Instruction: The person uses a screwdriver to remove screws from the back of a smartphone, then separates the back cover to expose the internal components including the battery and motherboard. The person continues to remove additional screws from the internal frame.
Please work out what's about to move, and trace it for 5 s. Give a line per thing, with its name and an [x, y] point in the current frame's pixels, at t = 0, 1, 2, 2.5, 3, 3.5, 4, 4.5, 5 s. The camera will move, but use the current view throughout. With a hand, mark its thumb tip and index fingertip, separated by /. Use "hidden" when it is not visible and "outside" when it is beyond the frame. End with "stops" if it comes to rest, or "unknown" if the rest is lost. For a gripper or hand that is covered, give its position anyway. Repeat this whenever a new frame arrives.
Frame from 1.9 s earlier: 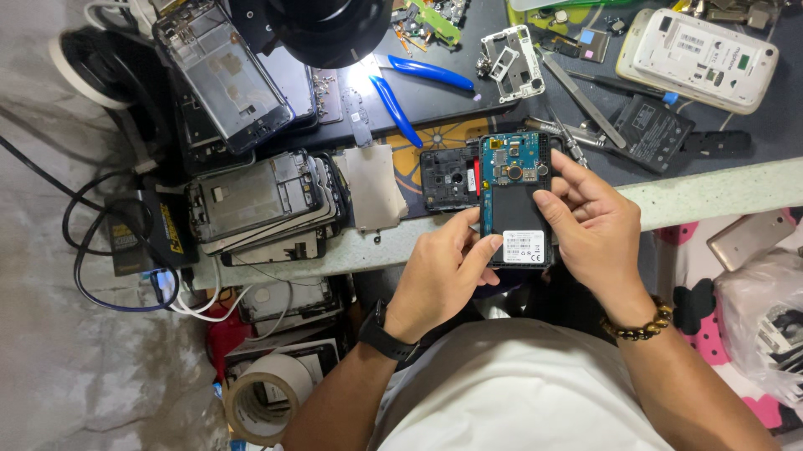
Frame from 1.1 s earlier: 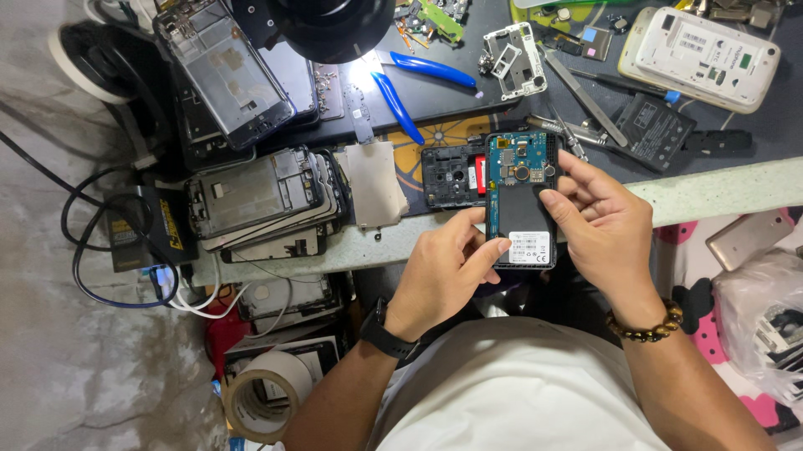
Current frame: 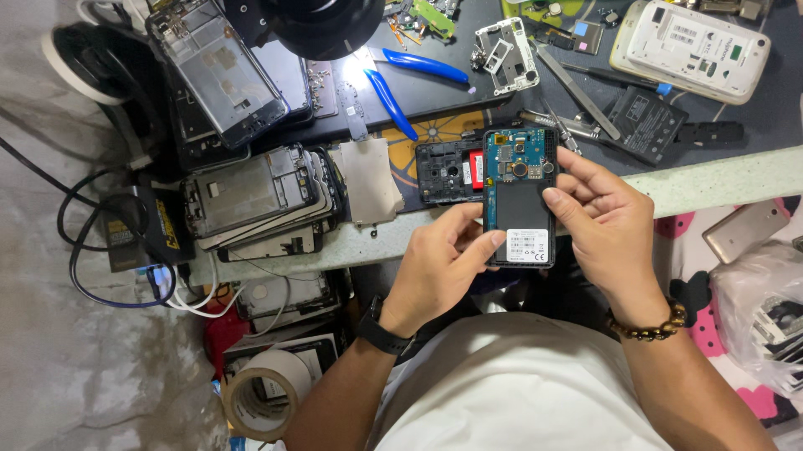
opened smartphone with blue circuit board: [519, 197] [478, 188] [491, 174] [485, 174] [486, 175] [493, 181] [497, 180] stops
silver screwdriver with red cap: [572, 145] [582, 157] [610, 160] [547, 191] [544, 200] [559, 163] [581, 154] [525, 166] [568, 181]
left hand: [496, 236]/[496, 212] [453, 206]/[426, 150] [467, 221]/[425, 158] [463, 220]/[421, 162] [464, 220]/[423, 161] [470, 224]/[432, 162] [473, 227]/[438, 165] [472, 228]/[443, 168] [473, 224]/[445, 163]
right hand: [549, 194]/[554, 149] [593, 170]/[594, 158] [594, 163]/[593, 165] [552, 196]/[545, 181] [558, 201]/[552, 186] [551, 176]/[548, 161] [558, 161]/[556, 151] [512, 171]/[524, 121] [557, 186]/[573, 136]

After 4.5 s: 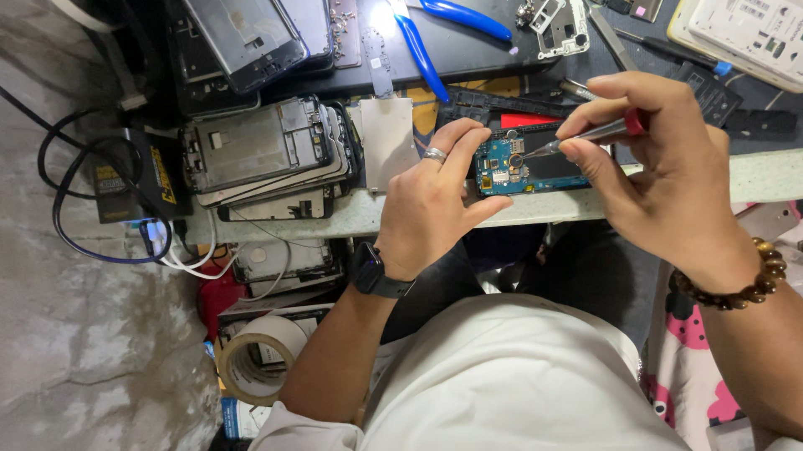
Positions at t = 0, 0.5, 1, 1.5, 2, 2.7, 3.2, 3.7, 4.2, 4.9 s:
opened smartphone with blue circuit board: [542, 159] [545, 154] [540, 156] [538, 154] [540, 151] [495, 168] [496, 171] [502, 170] [539, 152] [553, 149]
silver screwdriver with red cap: [587, 137] [632, 158] [597, 167] [554, 170] [527, 171] hidden hidden hidden [560, 168] [611, 170]
left hand: [507, 202]/[485, 133] [509, 199]/[488, 127] [508, 200]/[471, 104] [506, 202]/[459, 103] [505, 197]/[476, 117] [511, 193]/[493, 129] [514, 197]/[497, 135] [513, 194]/[492, 132] [508, 199]/[494, 141] [518, 184]/[516, 172]
right hand: [571, 141]/[603, 82] [617, 164]/[653, 106] [585, 171]/[615, 119] [537, 179]/[555, 130] [507, 193]/[525, 161] [521, 188]/[529, 164] [517, 188]/[518, 163] [519, 195]/[508, 150] [545, 185]/[547, 149] [594, 176]/[641, 147]

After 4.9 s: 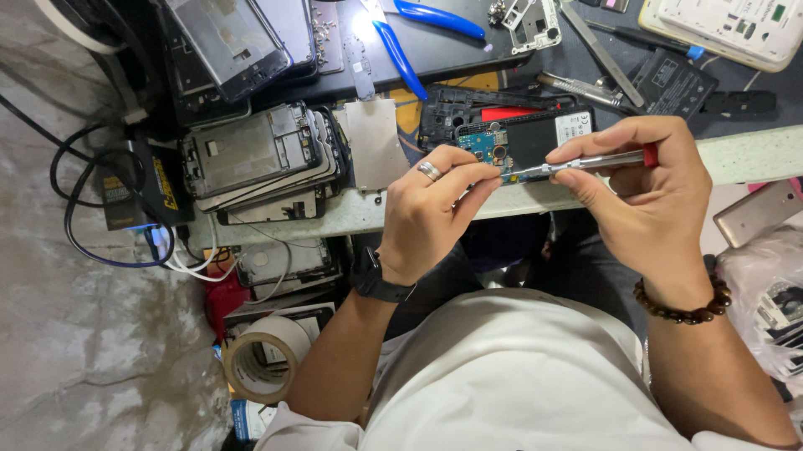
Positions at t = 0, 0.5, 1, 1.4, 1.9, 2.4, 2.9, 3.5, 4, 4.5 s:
silver screwdriver with red cap: [583, 163] [619, 163] [672, 166] [656, 166] [677, 164] [656, 171] [580, 122] [533, 105] [500, 73] [473, 70]
left hand: [495, 182]/[492, 170] [498, 92]/[491, 95] [502, 75]/[498, 61] [499, 199]/[485, 123] [500, 195]/[482, 117] [497, 197]/[478, 113] [489, 200]/[462, 104] [490, 205]/[433, 91] stops
right hand: [568, 170]/[609, 139] [603, 166]/[655, 141] [653, 168]/[714, 145] [636, 170]/[697, 139] [650, 168]/[709, 139] [647, 179]/[699, 145] [556, 130]/[600, 96] [517, 114]/[547, 69] [494, 92]/[489, 23] [467, 78]/[458, 14]

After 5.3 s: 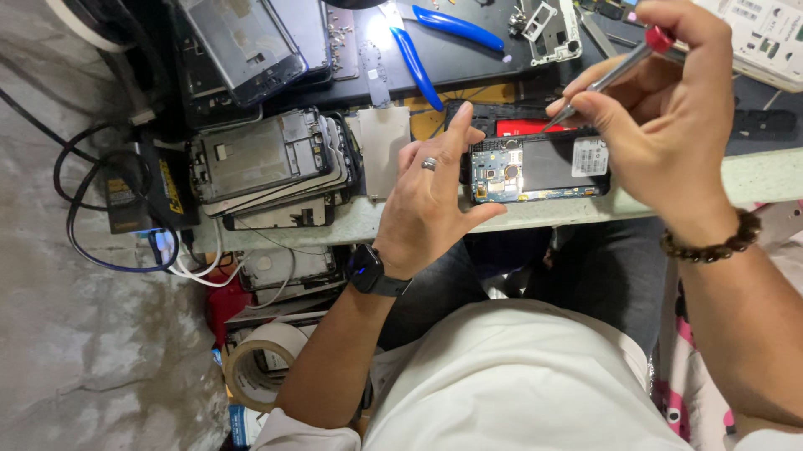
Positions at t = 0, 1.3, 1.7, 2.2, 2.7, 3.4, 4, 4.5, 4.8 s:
silver screwdriver with red cap: [605, 83] [534, 72] [535, 75] [557, 80] [606, 100] [580, 146] [558, 154] [551, 155] [545, 148]
left hand: [502, 217]/[461, 107] [503, 210]/[482, 123] [499, 212]/[489, 144] [499, 213]/[492, 152] [498, 210]/[491, 155] [500, 214]/[490, 156] [500, 215]/[487, 158] [502, 217]/[490, 156] [502, 217]/[487, 144]
right hand: [584, 101]/[635, 37] [525, 79]/[523, 20] [534, 88]/[537, 5] [554, 85]/[578, 10] [580, 108]/[644, 69] [573, 150]/[582, 141] [553, 160]/[563, 147] [551, 158]/[561, 149] [560, 160]/[562, 153]

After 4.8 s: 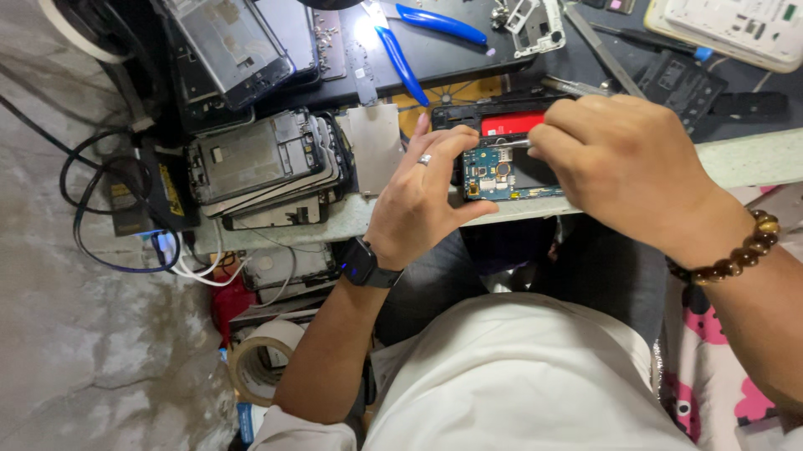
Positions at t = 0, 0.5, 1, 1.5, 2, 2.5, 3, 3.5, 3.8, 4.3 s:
silver screwdriver with red cap: [529, 143] [598, 154] [573, 192] [580, 185] [566, 186] [495, 177] [495, 180] [521, 180] [515, 185] [608, 107]
left hand: [493, 213]/[473, 141] [496, 211]/[476, 129] [490, 204]/[471, 134] [482, 204]/[467, 155] [480, 209]/[462, 177] [482, 207]/[424, 110] [483, 209]/[421, 107] [483, 208]/[429, 110] [484, 207]/[431, 113] [482, 208]/[443, 114]
right hand: [546, 154]/[546, 147] [585, 153]/[588, 144] [558, 198]/[563, 168] [569, 192]/[562, 174] [543, 193]/[544, 174] [482, 189]/[482, 173] [490, 190]/[488, 171] [543, 190]/[528, 172] [553, 199]/[519, 179] [612, 127]/[618, 117]

